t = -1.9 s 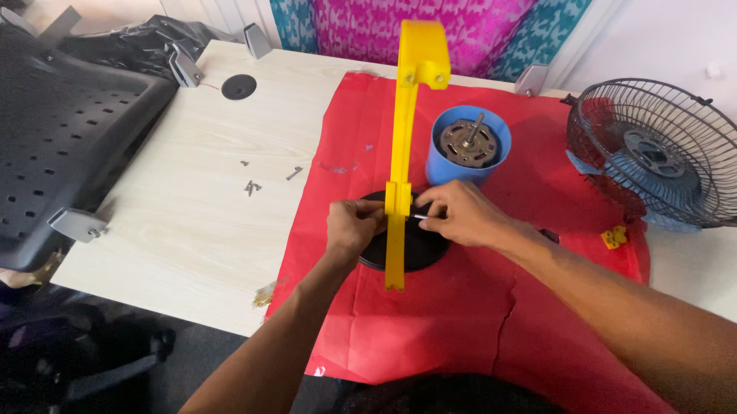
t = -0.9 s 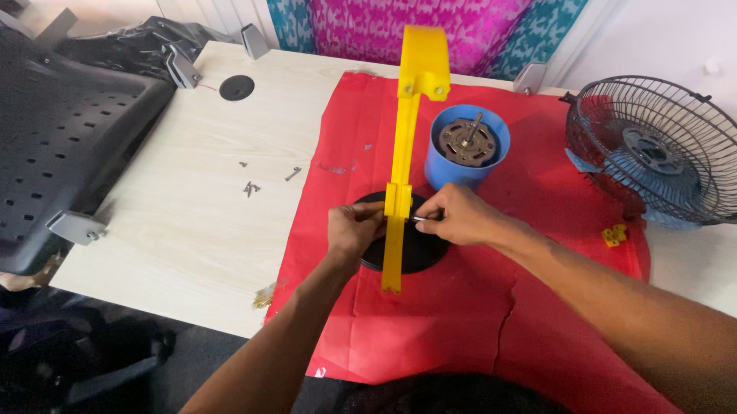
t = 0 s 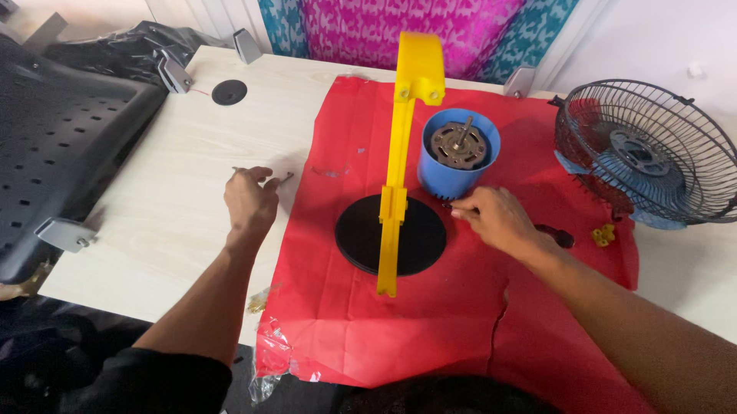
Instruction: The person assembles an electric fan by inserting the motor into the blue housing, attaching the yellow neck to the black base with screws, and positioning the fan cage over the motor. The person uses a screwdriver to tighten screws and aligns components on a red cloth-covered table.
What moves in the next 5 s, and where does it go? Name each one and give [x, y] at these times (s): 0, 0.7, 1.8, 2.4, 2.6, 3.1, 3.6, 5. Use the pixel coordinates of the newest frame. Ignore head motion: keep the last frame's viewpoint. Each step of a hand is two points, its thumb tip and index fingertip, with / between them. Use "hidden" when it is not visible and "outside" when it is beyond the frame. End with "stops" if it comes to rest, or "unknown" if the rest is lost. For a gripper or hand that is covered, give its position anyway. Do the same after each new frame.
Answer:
long metal bolt: [284, 178] hidden [405, 217] [376, 193] [378, 193] [380, 194] hidden hidden
left hand: [275, 184]/[268, 173] [291, 176]/[288, 179] [406, 193]/[416, 202] [369, 192]/[366, 185] [370, 188]/[368, 180] [379, 188]/[373, 182] [378, 187]/[375, 183] [372, 187]/[370, 183]
right hand: [454, 213]/[453, 205] [462, 219]/[464, 213] [412, 214]/[410, 197] [430, 198]/[426, 195] [421, 197]/[418, 192] [419, 188]/[421, 187] [415, 189]/[418, 188] [405, 192]/[400, 189]

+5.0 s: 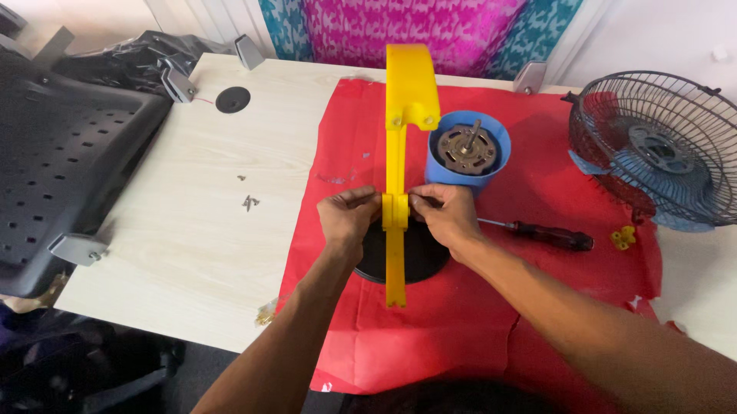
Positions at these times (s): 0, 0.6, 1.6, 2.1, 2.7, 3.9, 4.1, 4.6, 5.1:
screwdriver with dark red handle: [531, 231] [531, 231] [531, 231] [531, 231] [531, 231] [531, 231] [537, 233] [506, 234] [497, 225]
right hand: [412, 198]/[408, 196] [421, 199]/[413, 198] [423, 203]/[417, 202] [422, 198]/[415, 198] [420, 191]/[412, 198] [453, 204]/[455, 203] [473, 223]/[469, 210] [473, 225]/[460, 211] [466, 219]/[452, 204]

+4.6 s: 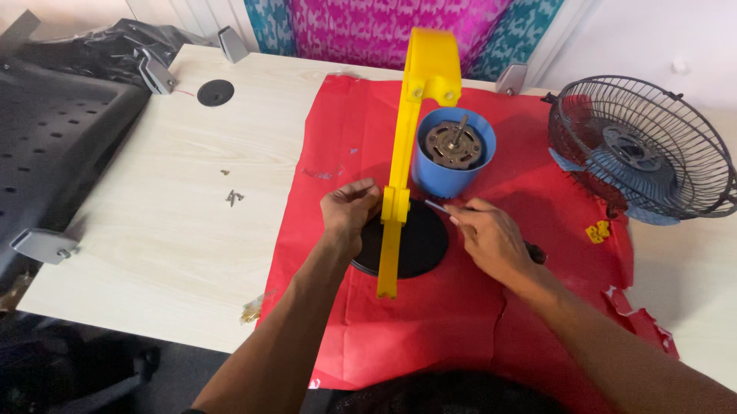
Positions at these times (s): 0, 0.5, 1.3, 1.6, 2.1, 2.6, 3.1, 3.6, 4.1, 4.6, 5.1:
screwdriver with dark red handle: [489, 230] [483, 221] [489, 210] [483, 212] [480, 212] [480, 217] [479, 222] [487, 215] stops
left hand: [376, 190]/[375, 185] [379, 188]/[378, 183] [376, 185]/[376, 180] [375, 194]/[374, 188] [378, 193]/[374, 185] [377, 192]/[370, 187] [382, 193]/[384, 189] [383, 191]/[384, 201] [382, 193]/[385, 197] [380, 189]/[382, 197] [383, 191]/[388, 196]
right hand: [461, 220]/[447, 207] [453, 214]/[441, 199] [433, 211]/[428, 199] [432, 209]/[427, 201] [428, 209]/[424, 200] [428, 210]/[422, 199] [429, 206]/[426, 218] [431, 206]/[425, 197] [432, 203]/[426, 203] [432, 205]/[427, 203] [429, 211]/[427, 214]

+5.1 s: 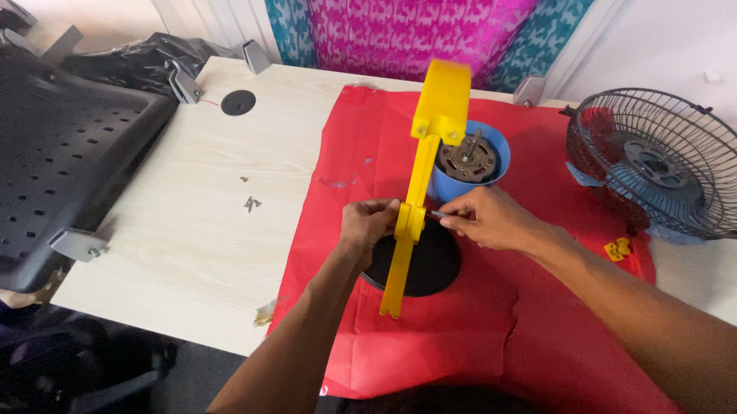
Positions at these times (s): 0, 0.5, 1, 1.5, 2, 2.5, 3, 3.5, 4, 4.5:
screwdriver with dark red handle: [502, 230] [506, 229] [507, 233] [503, 238] [526, 234] [500, 262] [525, 237] [500, 256] [520, 228] [501, 260]
left hand: [398, 201]/[403, 206] [399, 208]/[400, 199] [399, 202]/[397, 199] [398, 206]/[397, 199] [399, 205]/[398, 210] [400, 211]/[402, 201] [401, 207]/[402, 213] [401, 212]/[406, 206] [408, 209]/[406, 223] [402, 209]/[404, 214]
right hand: [444, 222]/[442, 225] [441, 219]/[439, 219] [445, 223]/[445, 210] [437, 218]/[436, 222] [435, 224]/[440, 220] [439, 218]/[435, 234] [436, 226]/[440, 218] [437, 218]/[436, 233] [436, 227]/[436, 221] [439, 220]/[435, 233]

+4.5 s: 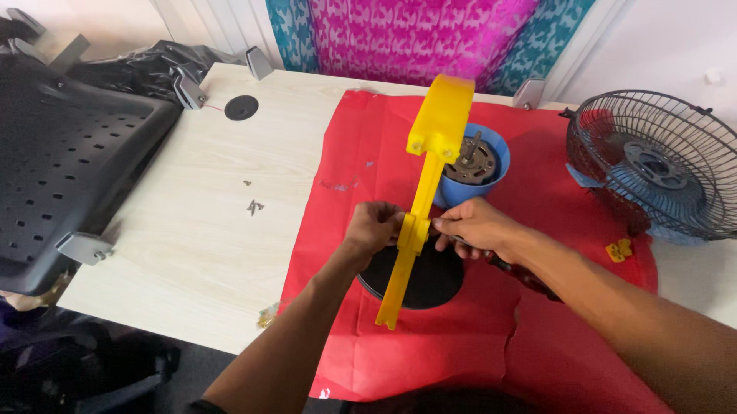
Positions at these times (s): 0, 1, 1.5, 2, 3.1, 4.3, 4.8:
screwdriver with dark red handle: [503, 265] [517, 247] [508, 267] [520, 248] [532, 240] [526, 243] [509, 261]
left hand: [404, 213]/[406, 218] [423, 236]/[425, 224] [415, 233]/[419, 222] [411, 220]/[411, 226] [412, 218]/[411, 222] [408, 215]/[411, 222] [400, 225]/[408, 222]
right hand: [441, 224]/[437, 237] [448, 233]/[445, 227] [443, 229]/[438, 241] [447, 238]/[445, 230] [447, 237]/[445, 229] [445, 235]/[445, 229] [446, 230]/[444, 243]

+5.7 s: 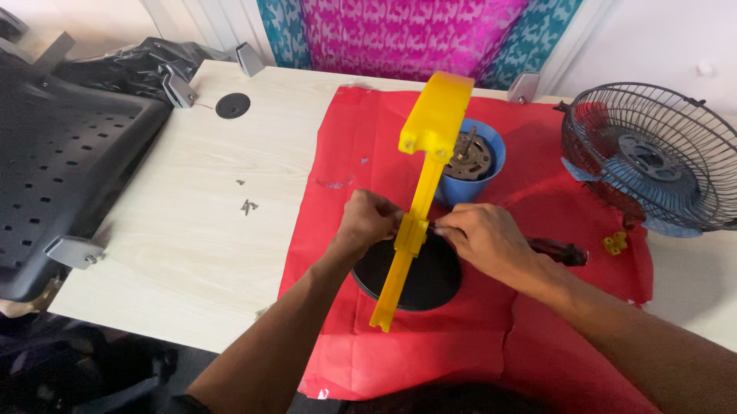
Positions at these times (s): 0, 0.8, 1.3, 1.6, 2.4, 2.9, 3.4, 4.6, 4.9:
screwdriver with dark red handle: [524, 244] [501, 251] [524, 237] [525, 236] [516, 242] [521, 238] [503, 255] [502, 256] [512, 252]
left hand: [401, 214]/[400, 216] [401, 213]/[405, 213] [402, 213]/[403, 218] [400, 214]/[402, 209] [401, 214]/[404, 217] [396, 216]/[403, 208] [393, 218]/[404, 210] [400, 200]/[411, 198] [420, 257]/[421, 222]
right hand: [439, 231]/[437, 227] [435, 233]/[441, 231] [440, 230]/[440, 221] [442, 225]/[442, 223] [443, 233]/[439, 219] [440, 226]/[440, 225] [438, 227]/[436, 238] [442, 226]/[438, 239] [452, 226]/[451, 239]

